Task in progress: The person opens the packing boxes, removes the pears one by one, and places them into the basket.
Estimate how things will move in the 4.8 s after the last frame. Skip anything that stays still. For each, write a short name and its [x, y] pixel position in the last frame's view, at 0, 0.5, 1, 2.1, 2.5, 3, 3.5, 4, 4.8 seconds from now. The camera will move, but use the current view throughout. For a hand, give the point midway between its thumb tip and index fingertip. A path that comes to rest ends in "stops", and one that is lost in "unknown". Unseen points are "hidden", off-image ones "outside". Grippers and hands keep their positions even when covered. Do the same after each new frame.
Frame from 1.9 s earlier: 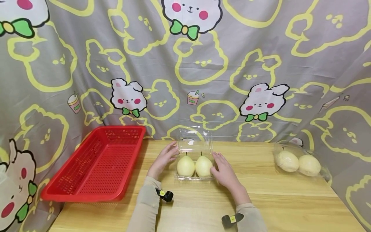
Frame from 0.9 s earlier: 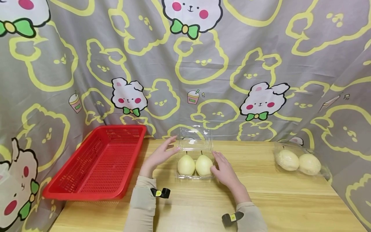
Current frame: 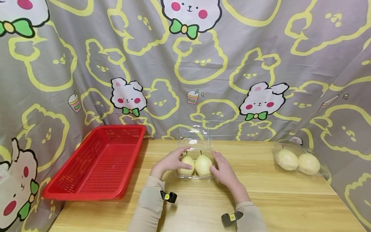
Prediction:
yellow pear: [186, 165] [187, 166] [188, 166] [189, 165] [189, 162] [187, 158] [186, 156] [181, 152] [174, 148]
left hand: [192, 157] [191, 164] [193, 166] [195, 166] [195, 162] [193, 158] [191, 156] [187, 152] [179, 147]

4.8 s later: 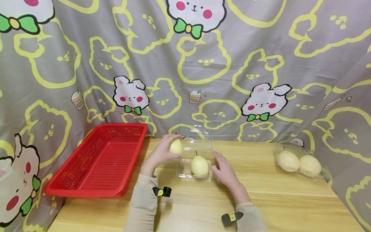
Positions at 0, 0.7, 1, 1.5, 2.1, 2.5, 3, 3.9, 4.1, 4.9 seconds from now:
yellow pear: [176, 147] [172, 145] [171, 144] [167, 141] [160, 140] [149, 137] [138, 135] [130, 134] [128, 134] [127, 136]
left hand: [181, 147] [178, 143] [177, 142] [172, 140] [165, 139] [154, 137] [143, 133] [132, 132] stops

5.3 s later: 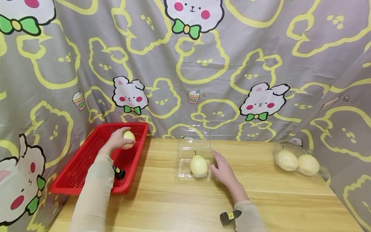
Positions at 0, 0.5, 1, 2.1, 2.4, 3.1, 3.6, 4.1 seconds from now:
yellow pear: [128, 139] [128, 142] [127, 145] [128, 148] stops
left hand: [131, 135] [131, 138] [131, 141] [130, 145] [130, 144] [128, 140] [126, 133] [123, 127]

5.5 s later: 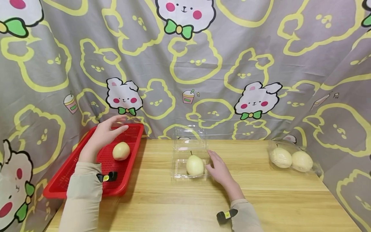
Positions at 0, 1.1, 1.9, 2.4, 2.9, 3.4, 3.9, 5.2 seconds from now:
left hand: [125, 122] [151, 130] [173, 136] [184, 142] [191, 150] [197, 155] [199, 160] [199, 163]

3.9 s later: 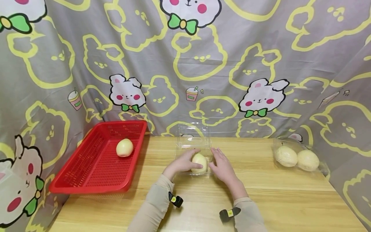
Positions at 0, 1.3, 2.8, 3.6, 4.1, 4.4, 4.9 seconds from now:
yellow pear: [199, 163] [198, 162] [190, 154] [179, 147] [174, 144] [171, 143] [167, 140]
left hand: [202, 158] [202, 161] [193, 151] [183, 145] [176, 141] [173, 140] [168, 138]

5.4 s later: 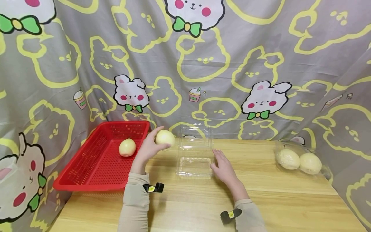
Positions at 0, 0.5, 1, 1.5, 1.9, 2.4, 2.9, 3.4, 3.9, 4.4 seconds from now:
yellow pear: [165, 139] [161, 136] [159, 134] [153, 133] [147, 132] [138, 131] [131, 132] [125, 132] [119, 135] [118, 137]
left hand: [166, 136] [162, 133] [159, 131] [153, 129] [148, 127] [139, 126] [132, 128] [126, 128] [120, 130] [119, 133]

